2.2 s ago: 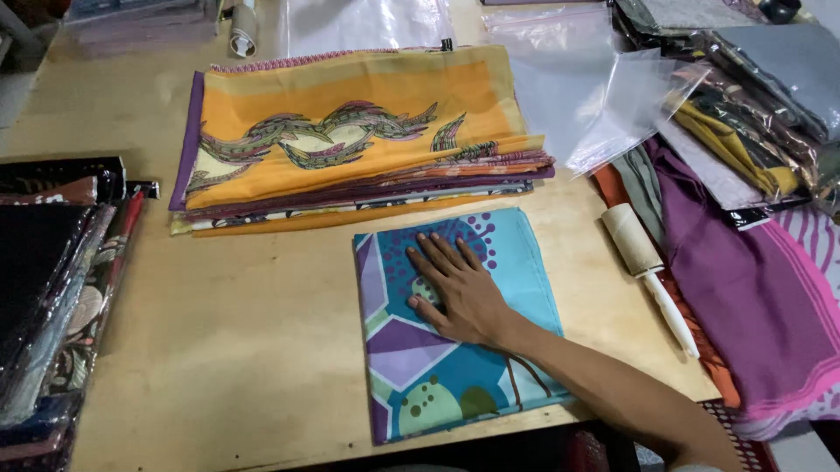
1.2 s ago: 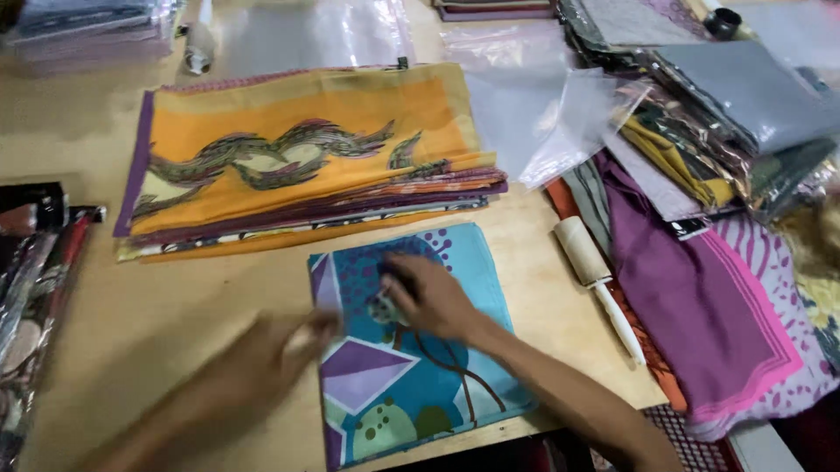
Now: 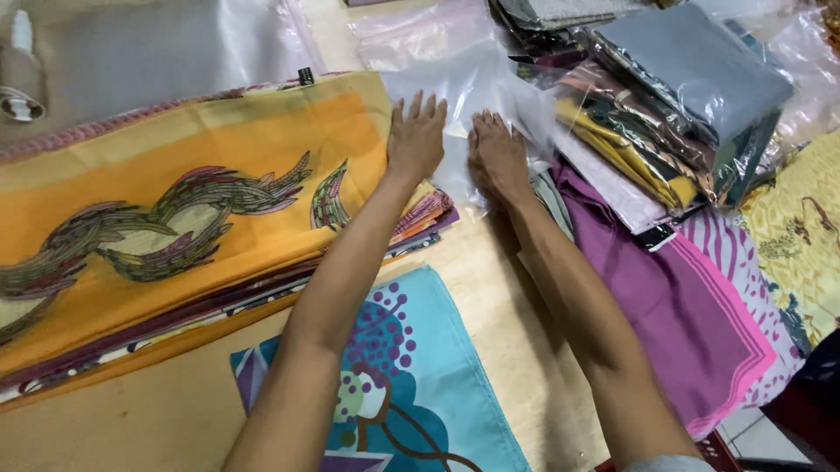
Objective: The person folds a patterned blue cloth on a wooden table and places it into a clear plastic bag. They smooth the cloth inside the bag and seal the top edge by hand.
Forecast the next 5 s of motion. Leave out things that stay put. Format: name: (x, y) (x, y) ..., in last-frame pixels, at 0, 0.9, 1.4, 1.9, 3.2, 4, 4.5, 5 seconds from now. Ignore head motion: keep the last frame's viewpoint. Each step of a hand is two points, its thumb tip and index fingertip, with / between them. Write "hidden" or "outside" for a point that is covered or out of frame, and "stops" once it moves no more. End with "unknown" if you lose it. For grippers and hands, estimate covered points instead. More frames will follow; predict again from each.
clear plastic zip bag: (433, 85) (447, 86) (441, 86) (409, 86) outside outside outside outside
left hand: (438, 129)/(444, 104) (376, 47)/(387, 25) unknown
right hand: (473, 132)/(474, 115) (474, 133)/(480, 136) (473, 128)/(482, 126) (516, 217)/(614, 173) outside outside outside outside

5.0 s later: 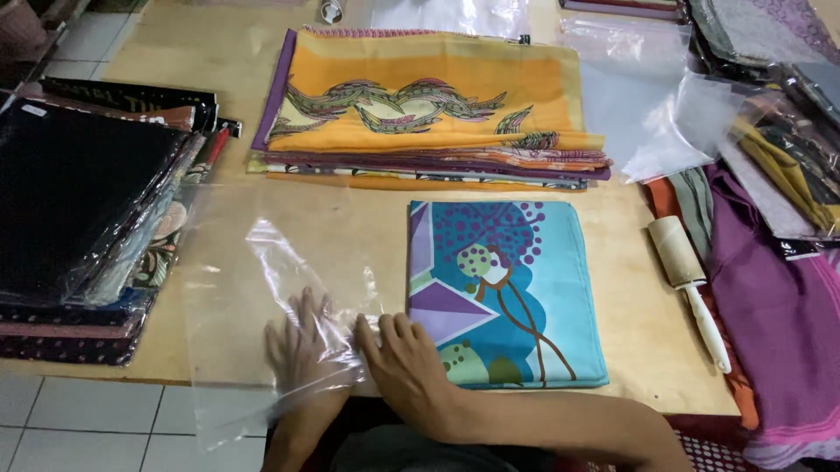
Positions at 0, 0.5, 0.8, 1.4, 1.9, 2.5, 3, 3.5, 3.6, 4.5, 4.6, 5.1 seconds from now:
blue patterned cloth: (501, 290) (501, 290) (501, 290) (501, 290) (501, 290) (500, 297) (502, 312) (507, 336) (504, 340) (504, 339) (502, 339) (500, 332)
clear plastic zip bag: (282, 299) (260, 254) (262, 257) (268, 261) (268, 261) (268, 261) (268, 261) (268, 261) (268, 261) (272, 252) (273, 252) (274, 259)
left hand: (355, 338)/(322, 298) (343, 298)/(309, 262) (362, 321)/(340, 277) (433, 350)/(400, 289) (442, 240)/(442, 200) (445, 223)/(455, 202) (442, 246)/(457, 224) (438, 334)/(450, 333) (430, 362)/(447, 353) (329, 344)/(331, 329) (332, 340)/(334, 325) (442, 381)/(444, 356)
right hand: (374, 353)/(358, 318) (381, 298)/(356, 262) (380, 318)/(372, 267) (442, 314)/(442, 264) (462, 225)/(469, 204) (467, 225)/(479, 213) (511, 249)/(483, 258) (502, 358)/(497, 358) (498, 376)/(495, 367) (496, 363)/(493, 364) (494, 360)/(493, 359) (493, 352)/(496, 346)

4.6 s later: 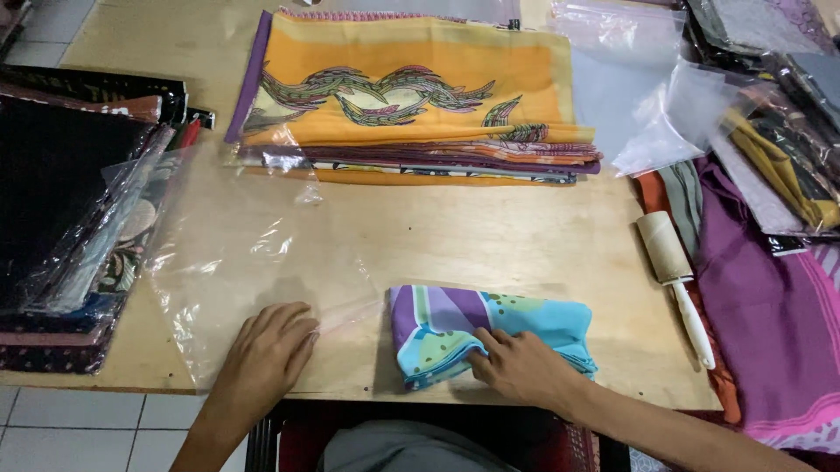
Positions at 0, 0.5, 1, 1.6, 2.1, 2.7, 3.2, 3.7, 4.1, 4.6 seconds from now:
blue patterned cloth: (488, 334) (487, 329) (489, 329) (534, 277) (627, 315) (456, 343) (546, 337) (576, 320) (617, 333) (491, 307)
clear plastic zip bag: (247, 252) (247, 260) (247, 260) (242, 261) (407, 222) (422, 244) (415, 241) (410, 250) (411, 245) (401, 246)
left hand: (312, 341)/(315, 324) (426, 381)/(427, 356) (424, 355)/(439, 325) (307, 353)/(312, 329) (452, 317)/(456, 306) (444, 292)/(460, 293) (450, 299)/(464, 282) (470, 338)/(469, 309) (443, 304)/(459, 299) (457, 310)/(469, 302)
right hand: (479, 357)/(479, 356) (478, 350)/(482, 344) (466, 372)/(464, 339) (569, 332)/(562, 324) (653, 372)/(635, 348) (481, 396)/(472, 373) (539, 397)/(552, 359) (602, 376)/(592, 352) (642, 392)/(637, 367) (504, 382)/(498, 346)

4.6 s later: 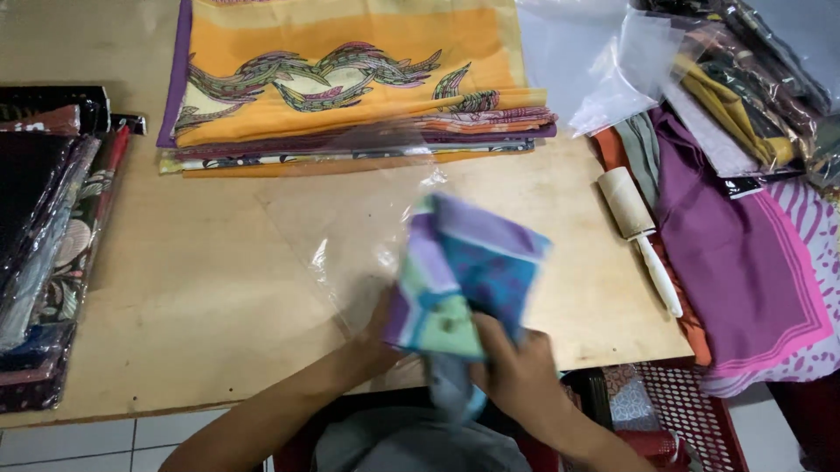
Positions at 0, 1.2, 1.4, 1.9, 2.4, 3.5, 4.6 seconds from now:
blue patterned cloth: (462, 286) (439, 311) (421, 286) (411, 266) (420, 267) (394, 260) (452, 324)
clear plastic zip bag: (361, 236) (370, 214) (372, 214) (374, 214) (373, 216) (363, 218) (421, 276)
left hand: (430, 293)/(441, 284) (406, 295)/(439, 263) (419, 298)/(451, 272) (414, 290)/(450, 263) (426, 277)/(476, 248) (413, 294)/(440, 262) (489, 410)/(507, 401)
right hand: (483, 358)/(472, 324) (440, 343)/(431, 335) (444, 311)/(437, 310) (440, 287)/(444, 285) (507, 276)/(512, 251) (341, 313)/(327, 262) (404, 358)/(399, 299)

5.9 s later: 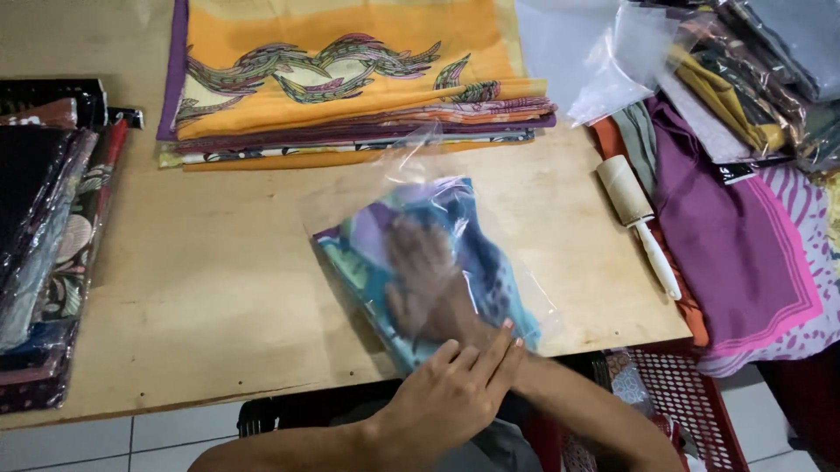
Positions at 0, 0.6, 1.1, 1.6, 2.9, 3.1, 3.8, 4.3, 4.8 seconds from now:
blue patterned cloth: (427, 275) (423, 270) (420, 271) (405, 249) (441, 254) (436, 254) (424, 256) (420, 255) (412, 247)
clear plastic zip bag: (423, 256) (423, 261) (416, 265) (418, 269) (454, 282) (450, 283) (438, 282) (435, 282) (427, 274)
left hand: (493, 368)/(520, 339) (491, 375)/(519, 350) (483, 379)/(511, 355) (482, 381)/(516, 360) (307, 217)/(315, 210) (306, 215)/(313, 208) (293, 212)/(301, 212) (291, 209)/(300, 211) (285, 186)/(293, 188)
right hand: (390, 277)/(391, 230) (371, 285)/(361, 240) (369, 276)/(357, 240) (361, 238)/(365, 187) (371, 248)/(348, 217) (368, 249)/(332, 217) (350, 263)/(323, 232) (353, 260)/(335, 215) (373, 219)/(373, 168)

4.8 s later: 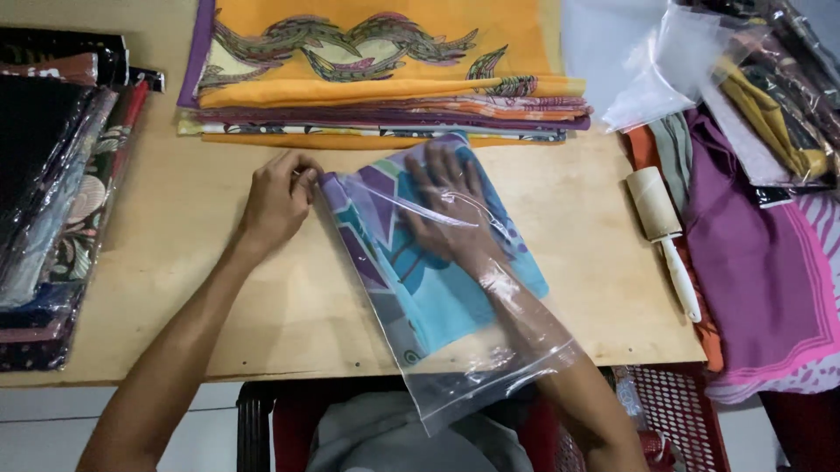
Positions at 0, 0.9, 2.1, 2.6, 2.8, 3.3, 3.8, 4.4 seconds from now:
right hand: (396, 209)/(402, 156) (415, 225)/(429, 173) (398, 198)/(420, 148) (366, 214)/(350, 175) (360, 211)/(341, 178) (361, 208)/(335, 175) (357, 219)/(338, 178) (414, 277)/(387, 272)

